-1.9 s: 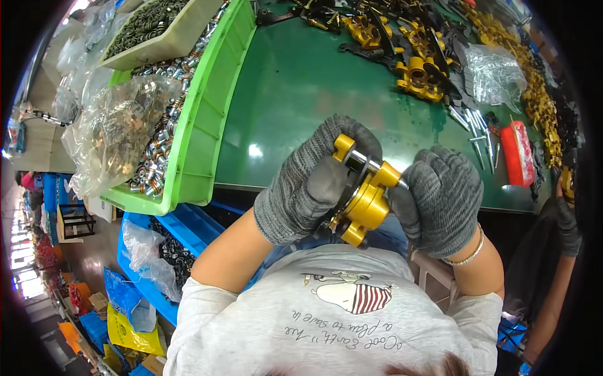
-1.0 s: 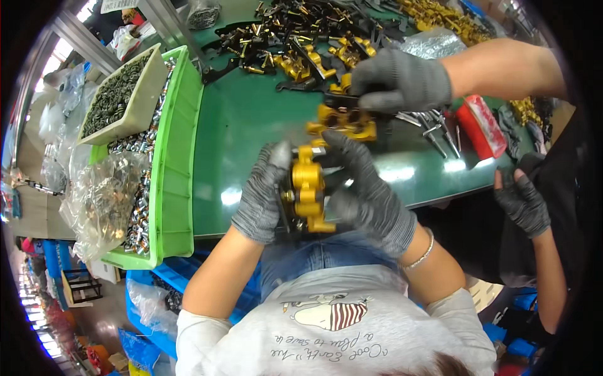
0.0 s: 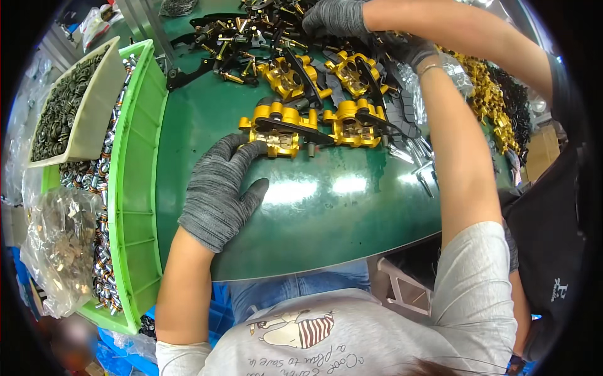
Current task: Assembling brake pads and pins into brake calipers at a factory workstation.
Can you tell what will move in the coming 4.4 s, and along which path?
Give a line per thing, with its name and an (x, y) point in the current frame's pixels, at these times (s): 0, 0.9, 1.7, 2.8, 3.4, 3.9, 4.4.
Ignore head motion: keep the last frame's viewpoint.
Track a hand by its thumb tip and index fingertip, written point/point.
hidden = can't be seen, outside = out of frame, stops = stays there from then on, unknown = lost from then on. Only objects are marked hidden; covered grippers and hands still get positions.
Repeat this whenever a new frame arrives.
gold brake caliper with black bracket: (281, 130) (253, 265) (262, 257) (295, 220) (281, 230) (282, 246) (287, 255)
short dark grooved brake pad: hidden (354, 199) (299, 204) (302, 221) (297, 218) (299, 238) (302, 236)
long dark forked brake pad: hidden hidden hidden hidden (276, 113) (329, 152) (377, 193)
left hand: (262, 185)/(257, 148) (216, 202)/(214, 179) (271, 251)/(239, 197) (299, 239)/(288, 195) (271, 244)/(266, 194) (266, 249)/(270, 194) (262, 247)/(268, 192)
right hand: (404, 45)/(399, 43) (377, 189)/(373, 146) (327, 204)/(322, 161) (315, 223)/(327, 190) (290, 112)/(266, 94) (300, 146)/(297, 129) (409, 185)/(402, 162)

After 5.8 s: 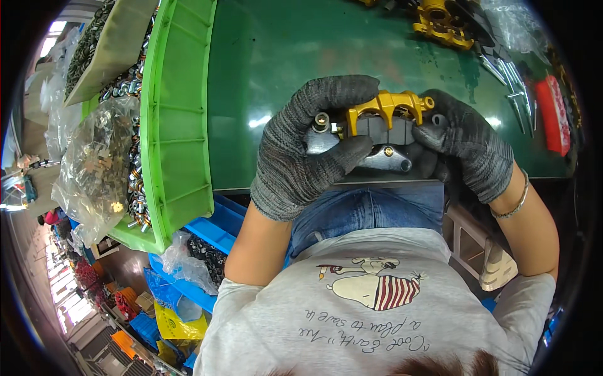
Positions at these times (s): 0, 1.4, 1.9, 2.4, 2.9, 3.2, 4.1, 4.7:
gold brake caliper with black bracket: (382, 115) (383, 117) (364, 109) (364, 107) (366, 111) (368, 105) (376, 110) (375, 120)
short dark grooved brake pad: (386, 131) (381, 131) (372, 122) (375, 118) (378, 124) (380, 118) hidden hidden
long dark forked brake pad: hidden hidden (478, 118) (449, 99) (387, 136) (381, 133) (373, 129) (377, 149)
left hand: (373, 151)/(364, 92) (369, 154)/(367, 108) (348, 141)/(329, 97) (353, 133)/(335, 89) (360, 174)/(340, 101) (368, 160)/(337, 96) (362, 151)/(340, 104) (365, 176)/(350, 133)
right hand: (417, 131)/(412, 124) (408, 136)/(419, 111) (491, 92)/(479, 56) (481, 102)/(482, 84) (436, 114)/(428, 98) (421, 113)/(414, 102) (415, 105)/(401, 93) (422, 125)/(401, 105)

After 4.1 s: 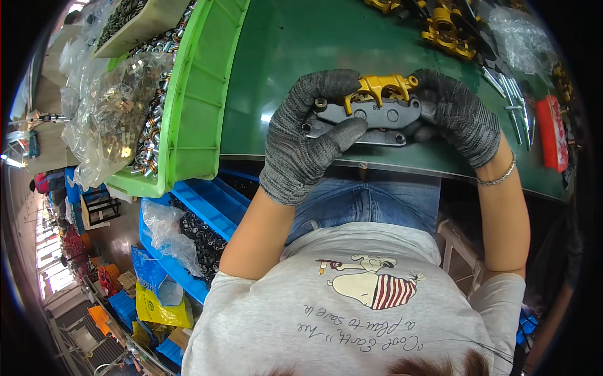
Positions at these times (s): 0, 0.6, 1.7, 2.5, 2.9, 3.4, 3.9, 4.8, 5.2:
gold brake caliper with black bracket: (379, 94) (377, 101) (381, 100) (368, 100) (371, 96) (368, 91) (370, 98) stops
short dark grooved brake pad: hidden hidden hidden (411, 111) (394, 119) (388, 118) (380, 116) (377, 119) (369, 114)
long dark forked brake pad: (375, 115) (377, 128) (380, 116) (414, 105) (391, 114) (387, 97) (463, 136) hidden hidden
left hand: (364, 129)/(349, 85) (364, 150)/(354, 108) (368, 143)/(354, 93) (373, 140)/(351, 87) (378, 155)/(354, 85) (369, 131)/(345, 79) (363, 130)/(347, 85) (355, 131)/(352, 100) (344, 123)/(343, 89)
right hand: (415, 97)/(404, 90) (419, 112)/(403, 101) (414, 107)/(415, 85) (435, 102)/(433, 85) (427, 111)/(418, 101) (425, 106)/(418, 90) (471, 83)/(448, 87) (404, 113)/(408, 109) (460, 77)/(453, 71)

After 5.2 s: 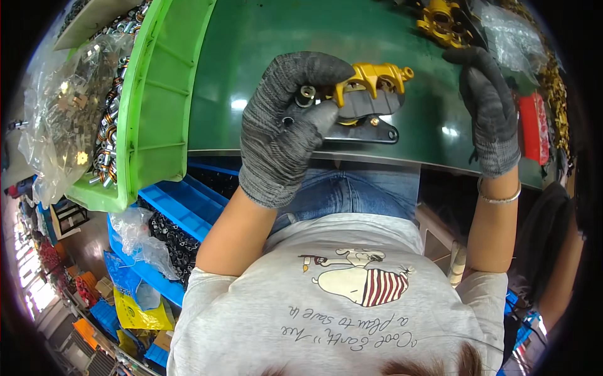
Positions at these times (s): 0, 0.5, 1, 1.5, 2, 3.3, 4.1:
short dark grooved brake pad: (367, 103) (370, 99) (372, 109) (372, 110) (408, 116) (369, 101) (372, 107)
long dark forked brake pad: hidden (459, 162) (464, 148) (464, 145) (491, 164) (441, 165) (469, 156)
left hand: (336, 112)/(339, 74) (323, 111)/(329, 69) (334, 121)/(333, 70) (342, 133)/(333, 76) (338, 132)/(334, 74) (352, 122)/(350, 94) (355, 122)/(352, 85)
right hand: (461, 71)/(451, 63) (424, 88)/(417, 77) (409, 91)/(403, 102) (408, 92)/(399, 95) (436, 104)/(426, 92) (389, 82)/(386, 85) (403, 89)/(399, 103)

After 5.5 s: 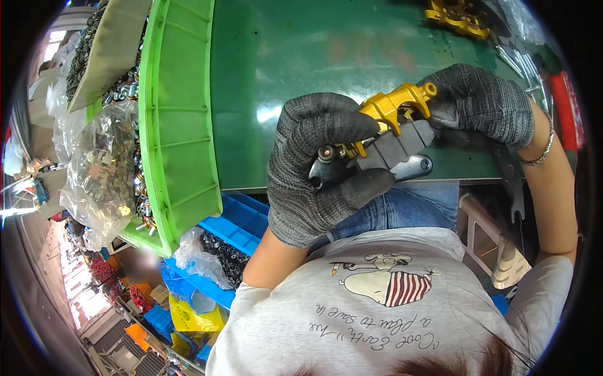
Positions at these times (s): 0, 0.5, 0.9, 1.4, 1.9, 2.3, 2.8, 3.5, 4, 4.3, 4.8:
gold brake caliper with black bracket: (388, 113) (393, 110) (393, 111) (387, 108) (386, 111) (387, 114) (387, 114) (396, 131) (394, 120) (393, 119) (373, 114)
short dark grooved brake pad: (398, 148) (400, 135) (402, 136) (399, 130) (389, 123) (386, 133) (386, 130) hidden hidden hidden hidden
long dark forked brake pad: (509, 179) (503, 189) (501, 193) (494, 184) (495, 168) (448, 108) (476, 123) (397, 137) (389, 135) (386, 132) (369, 134)
left hand: (381, 175)/(365, 129) (377, 161)/(365, 125) (379, 164)/(366, 127) (376, 160)/(367, 134) (361, 148)/(354, 119) (356, 145)/(351, 115) (357, 141)/(351, 116) (347, 157)/(353, 125) (374, 154)/(360, 123) (368, 157)/(359, 126) (378, 153)/(352, 86)
right hand: (422, 111)/(428, 115) (425, 109)/(430, 125) (429, 114)/(428, 124) (424, 117)/(417, 116) (433, 88)/(429, 86) (482, 111)/(477, 75) (506, 136)/(508, 105) (442, 127)/(434, 94) (434, 125)/(430, 82) (427, 123)/(427, 86) (414, 120)/(416, 87)

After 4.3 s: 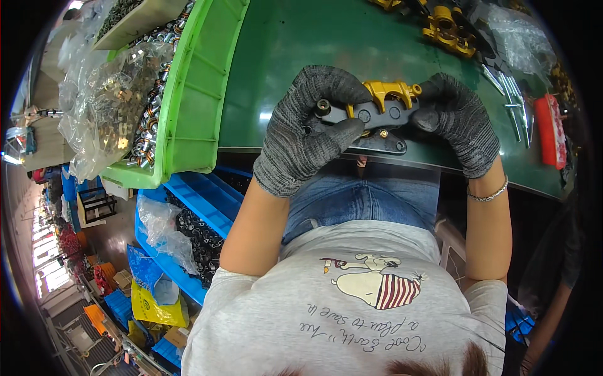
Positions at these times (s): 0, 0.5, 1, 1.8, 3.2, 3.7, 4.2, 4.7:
gold brake caliper with black bracket: (384, 98) (379, 98) (412, 104) (451, 160) (435, 189) (490, 53) outside hidden
gold brake caliper with black bracket: (386, 4) (386, 4) (386, 4) (386, 4) (386, 4) (386, 4) (386, 4) outside
long dark forked brake pad: (377, 115) (362, 111) (368, 102) (377, 114) (394, 148) hidden hidden hidden
silver metal pin: hidden hidden hidden (480, 113) (417, 144) hidden hidden hidden
left hand: (360, 129)/(356, 99) (369, 125)/(355, 70) (374, 122)/(364, 78) (400, 148)/(397, 73) (419, 182)/(408, 99) (406, 6)/(400, 21) (310, 47)/(308, 27) (325, 33)/(306, 5)
right hand: (412, 116)/(416, 88) (402, 107)/(406, 84) (413, 95)/(416, 84) (488, 117)/(491, 89) (439, 174)/(441, 166) (441, 88)/(456, 35) unknown

